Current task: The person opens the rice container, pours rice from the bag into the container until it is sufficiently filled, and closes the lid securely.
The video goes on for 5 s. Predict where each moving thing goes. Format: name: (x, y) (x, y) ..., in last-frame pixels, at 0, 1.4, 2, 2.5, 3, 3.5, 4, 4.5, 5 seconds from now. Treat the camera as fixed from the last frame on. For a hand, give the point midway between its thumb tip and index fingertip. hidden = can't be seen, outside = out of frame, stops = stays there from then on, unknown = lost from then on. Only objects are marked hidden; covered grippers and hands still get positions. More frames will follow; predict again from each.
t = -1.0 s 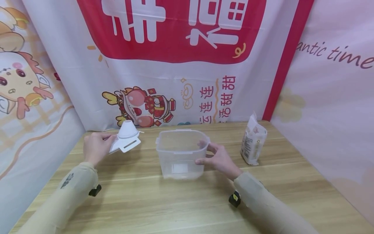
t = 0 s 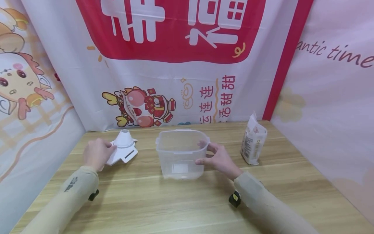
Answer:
left hand: (112, 146) (114, 154) (113, 155) (113, 155) (113, 156) (114, 155) (113, 154) (113, 144) (147, 143)

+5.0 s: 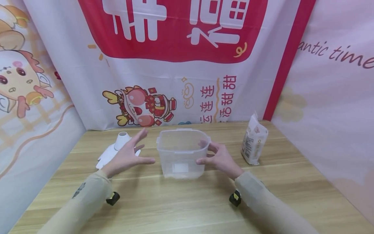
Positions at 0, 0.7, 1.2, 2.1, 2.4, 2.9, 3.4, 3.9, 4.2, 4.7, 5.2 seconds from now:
left hand: (148, 142) (164, 146) stops

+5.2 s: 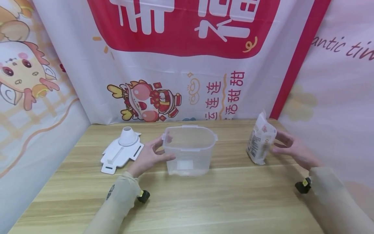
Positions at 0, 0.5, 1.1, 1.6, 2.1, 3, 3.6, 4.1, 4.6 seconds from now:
white rice bag: (261, 140) (261, 140) (261, 140) (260, 140) (261, 140) (260, 141) (258, 142) (253, 144) (242, 146)
right hand: (269, 140) (264, 139) (258, 142) (257, 143) (257, 143) (255, 144) (254, 144) (249, 146) (240, 148)

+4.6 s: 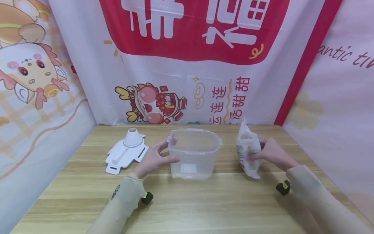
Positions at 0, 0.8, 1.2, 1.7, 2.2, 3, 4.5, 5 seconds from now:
white rice bag: (248, 151) (234, 138) (229, 133) (222, 132) (218, 134) (211, 136) (210, 137) (209, 138)
right hand: (244, 153) (228, 141) (225, 138) (219, 136) (214, 136) (204, 137) stops

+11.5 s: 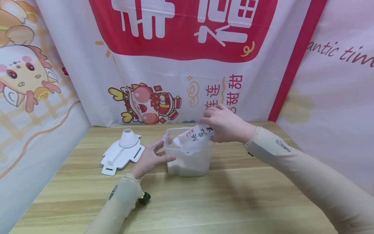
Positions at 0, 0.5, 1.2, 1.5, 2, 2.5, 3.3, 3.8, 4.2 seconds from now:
white rice bag: (200, 135) (200, 135) (199, 135) (199, 135) (198, 134) (199, 129) (205, 125) (208, 121) (217, 121)
right hand: (200, 131) (201, 132) (200, 132) (200, 132) (200, 131) (202, 129) (207, 127) (212, 127) (219, 126)

